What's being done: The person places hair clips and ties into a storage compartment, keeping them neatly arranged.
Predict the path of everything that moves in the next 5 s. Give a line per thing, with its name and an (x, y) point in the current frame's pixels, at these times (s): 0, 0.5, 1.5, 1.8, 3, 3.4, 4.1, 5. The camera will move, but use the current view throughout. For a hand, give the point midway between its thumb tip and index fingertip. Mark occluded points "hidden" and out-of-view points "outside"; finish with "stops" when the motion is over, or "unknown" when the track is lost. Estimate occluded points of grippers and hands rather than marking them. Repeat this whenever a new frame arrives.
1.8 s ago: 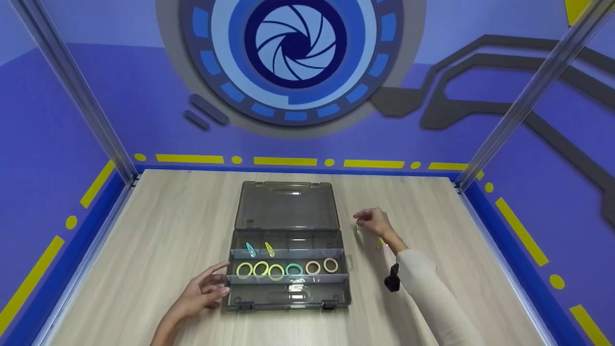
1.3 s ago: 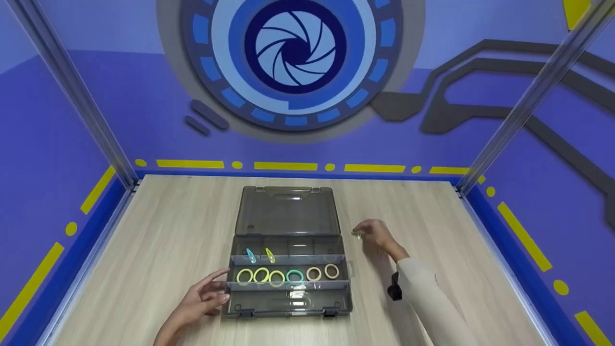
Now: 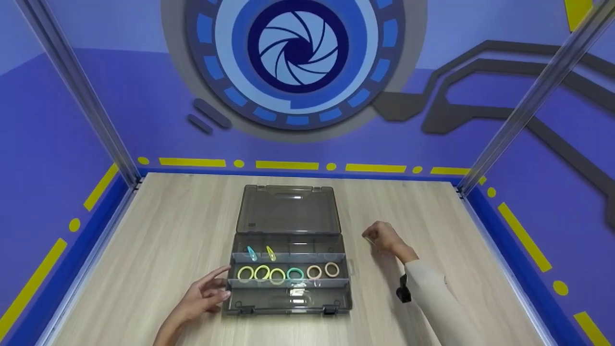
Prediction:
light green hair clip: (368, 239) (368, 241) (368, 241) (369, 241) (359, 223) (348, 223) (321, 228) (293, 241)
right hand: (373, 241) (373, 243) (375, 245) (374, 244) (364, 228) (353, 227) (326, 231) (299, 244)

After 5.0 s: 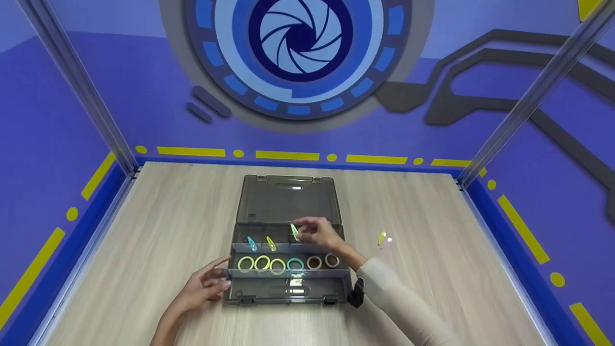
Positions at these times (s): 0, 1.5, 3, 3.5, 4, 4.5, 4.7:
light green hair clip: (294, 232) (287, 245) stops
right hand: (300, 234) (297, 242) (375, 222) (383, 238) stops

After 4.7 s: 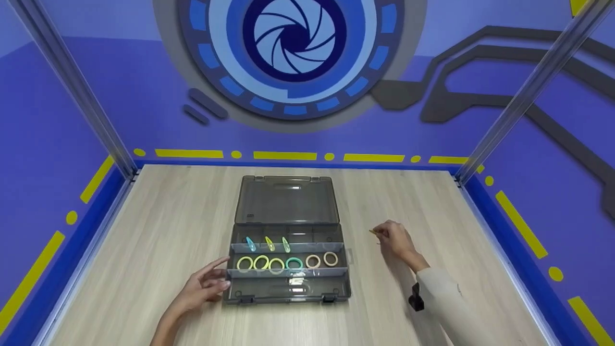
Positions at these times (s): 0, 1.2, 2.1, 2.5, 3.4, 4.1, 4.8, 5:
yellow hair clip: (374, 233) (371, 227) (356, 222) (343, 222) (329, 223) (316, 224) (306, 235) (305, 239)
right hand: (379, 236) (377, 229) (361, 224) (349, 225) (333, 225) (322, 226) (312, 238) (312, 241)

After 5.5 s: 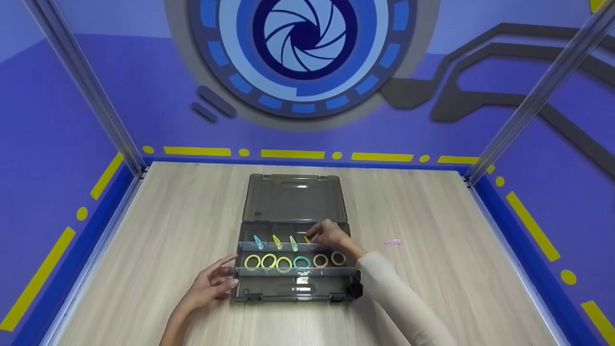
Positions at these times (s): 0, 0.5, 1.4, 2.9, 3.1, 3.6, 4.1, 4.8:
right hand: (316, 242) (316, 242) (359, 227) (401, 246) (400, 246) (392, 244) (396, 244) (400, 243)

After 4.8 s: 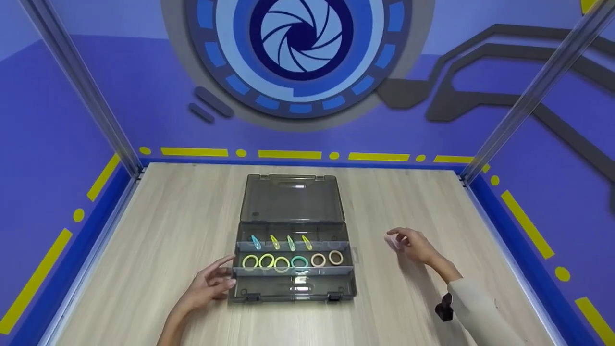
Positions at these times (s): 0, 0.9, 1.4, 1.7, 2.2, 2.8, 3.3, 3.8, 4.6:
pink hair clip: (390, 241) (368, 232) (351, 226) (345, 226) (335, 227) (328, 232) (324, 235) (320, 238) (320, 240)
right hand: (397, 242) (367, 231) (355, 229) (348, 228) (338, 228) (331, 232) (329, 236) (325, 238) (326, 240)

